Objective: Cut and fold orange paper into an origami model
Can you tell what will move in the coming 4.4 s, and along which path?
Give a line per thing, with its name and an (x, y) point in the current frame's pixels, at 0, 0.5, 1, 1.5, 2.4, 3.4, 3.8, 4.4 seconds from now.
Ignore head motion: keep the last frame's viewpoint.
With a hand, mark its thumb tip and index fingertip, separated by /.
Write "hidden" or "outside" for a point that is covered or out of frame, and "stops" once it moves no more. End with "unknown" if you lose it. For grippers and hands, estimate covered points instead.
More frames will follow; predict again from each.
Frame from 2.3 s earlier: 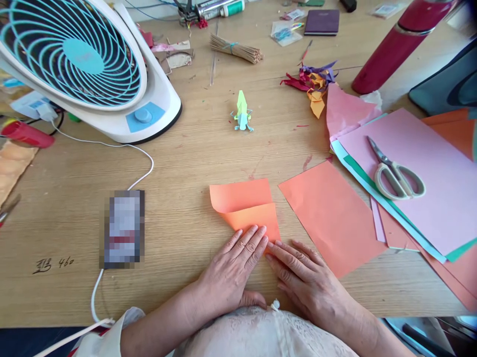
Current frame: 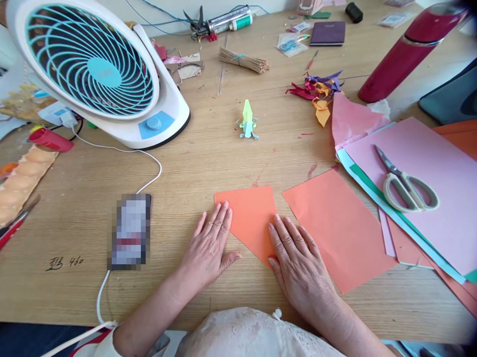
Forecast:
folded orange paper sheet: (250, 216) (249, 217) (253, 217) (257, 208) (266, 165) (253, 163) (249, 157) (252, 160)
left hand: (244, 254)/(231, 211) (229, 225)/(218, 196) (227, 209)/(220, 201) (236, 191)/(223, 173) (267, 189)/(261, 196) (223, 158)/(224, 167) (217, 154)/(218, 164) (220, 154)/(222, 163)
right hand: (273, 255)/(269, 227) (276, 253)/(271, 226) (276, 254)/(271, 227) (293, 249)/(297, 218) (264, 209)/(268, 227) (272, 214)/(278, 229) (279, 210)/(283, 225) (278, 213)/(287, 226)

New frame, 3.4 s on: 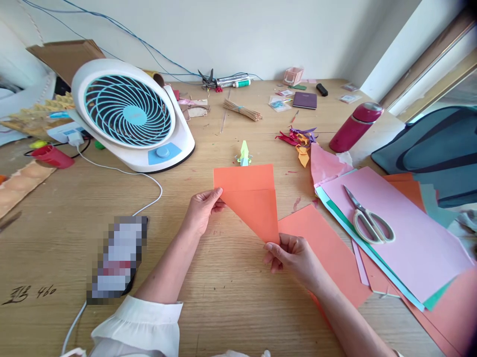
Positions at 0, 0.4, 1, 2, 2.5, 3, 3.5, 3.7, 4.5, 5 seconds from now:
folded orange paper sheet: (250, 195) (247, 190) (249, 193) (266, 204) (268, 206) (269, 206) (272, 209) (276, 206) (259, 254) (259, 256)
left hand: (225, 190)/(224, 196) (221, 186)/(219, 193) (224, 187)/(222, 193) (232, 196)/(231, 209) (243, 201)/(242, 202) (255, 211)/(254, 210) (250, 203)/(245, 205) (251, 205)/(244, 207) (232, 254)/(247, 252) (234, 274)/(250, 254)
right hand: (265, 242)/(269, 257) (272, 238)/(274, 253) (270, 241)/(278, 253) (286, 229)/(274, 220) (288, 228)/(287, 234) (286, 231)/(284, 236) (287, 229)/(283, 233) (292, 227)/(288, 230) (299, 264)/(270, 245) (285, 268)/(266, 256)

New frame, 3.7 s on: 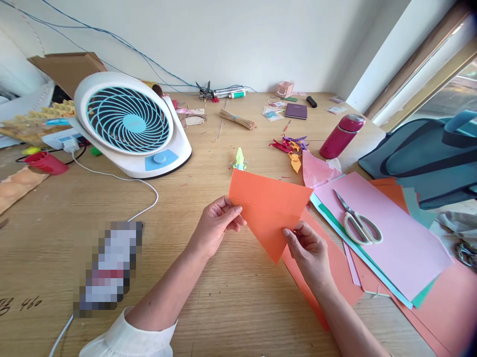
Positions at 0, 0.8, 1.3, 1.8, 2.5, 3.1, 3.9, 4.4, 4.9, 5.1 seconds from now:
folded orange paper sheet: (270, 208) (254, 257) (254, 259) (251, 261) (256, 243) (255, 244) (260, 241) stops
left hand: (246, 208)/(239, 210) (228, 257)/(242, 255) (229, 278)/(246, 258) (229, 293)/(235, 275) (233, 250)/(221, 257) (238, 247)/(229, 249) (241, 267)/(263, 262) (237, 274)/(259, 262) (242, 289)/(259, 262) (242, 291)/(259, 261)
right hand: (285, 229)/(282, 232) (294, 267)/(265, 248) (280, 271)/(261, 259) (277, 287)/(264, 273) (273, 249)/(279, 254) (273, 247)/(270, 248) (272, 244)/(268, 244) (274, 246)/(268, 247) (274, 249)/(268, 246) (278, 248)/(269, 246)

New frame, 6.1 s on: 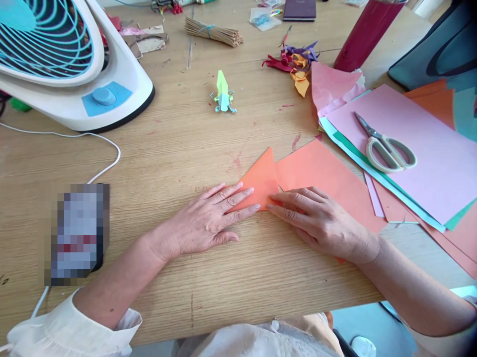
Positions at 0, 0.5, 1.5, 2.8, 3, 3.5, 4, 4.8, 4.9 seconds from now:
folded orange paper sheet: (259, 184) (258, 184) (259, 184) (259, 184) (259, 184) (259, 184) (258, 186) (250, 182) (246, 183)
left hand: (240, 239)/(258, 208) (247, 249)/(261, 209) unknown
right hand: (290, 219)/(267, 209) (290, 218)/(265, 209) (303, 209)/(279, 211) (295, 222)/(279, 218) (293, 222)/(278, 219) (287, 223)/(269, 214) (282, 210)/(275, 210) (266, 203)/(264, 203) (268, 201)/(264, 202)

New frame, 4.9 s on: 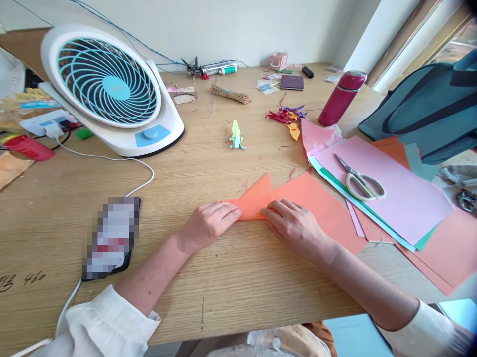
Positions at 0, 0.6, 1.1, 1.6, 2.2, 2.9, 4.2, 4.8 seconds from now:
folded orange paper sheet: (253, 202) (253, 197) (250, 203) (260, 210) (267, 217) (269, 217) (271, 211) (267, 207)
left hand: (233, 215)/(242, 215) (227, 207)/(234, 205) (217, 187)/(223, 188) (256, 189)/(255, 192) (261, 197)/(261, 201) (262, 195)/(259, 204) (261, 197)/(261, 203) (254, 193)/(261, 183)
right hand: (270, 217)/(267, 219) (276, 202)/(267, 206) (274, 196)/(274, 203) (274, 197)/(278, 211) (275, 199)/(271, 209) (279, 200)/(275, 207) (279, 200)/(275, 204) (286, 193)/(286, 205)

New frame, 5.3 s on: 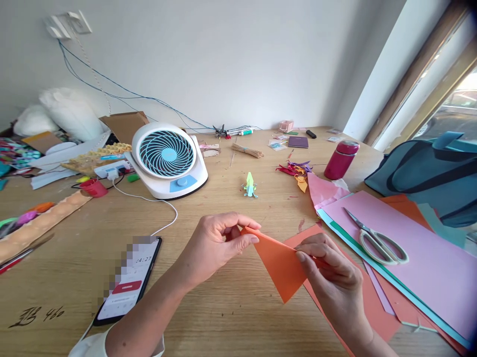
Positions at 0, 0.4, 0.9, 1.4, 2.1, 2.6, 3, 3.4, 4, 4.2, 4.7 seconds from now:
folded orange paper sheet: (281, 264) (280, 265) (274, 262) (273, 264) (268, 269) (267, 270) (269, 266) (267, 267) (260, 261) (248, 252) (246, 249)
left hand: (257, 238)/(260, 231) (256, 237)/(259, 236) (251, 232)/(250, 239) (254, 239)/(257, 245) (266, 251)/(266, 253) (267, 256)/(268, 260) (257, 242)/(262, 247) (260, 245)/(264, 253) (244, 233)/(246, 244) (229, 215)/(228, 228) (227, 203)/(230, 210)
right hand: (299, 255)/(297, 262) (299, 256)/(296, 262) (292, 257)/(287, 261) (280, 256)/(273, 260) (275, 255)/(267, 261) (274, 259)/(268, 267) (281, 256)/(274, 266) (274, 252)/(266, 256) (276, 251)/(270, 257) (280, 248)/(275, 256) (279, 246)/(285, 260)

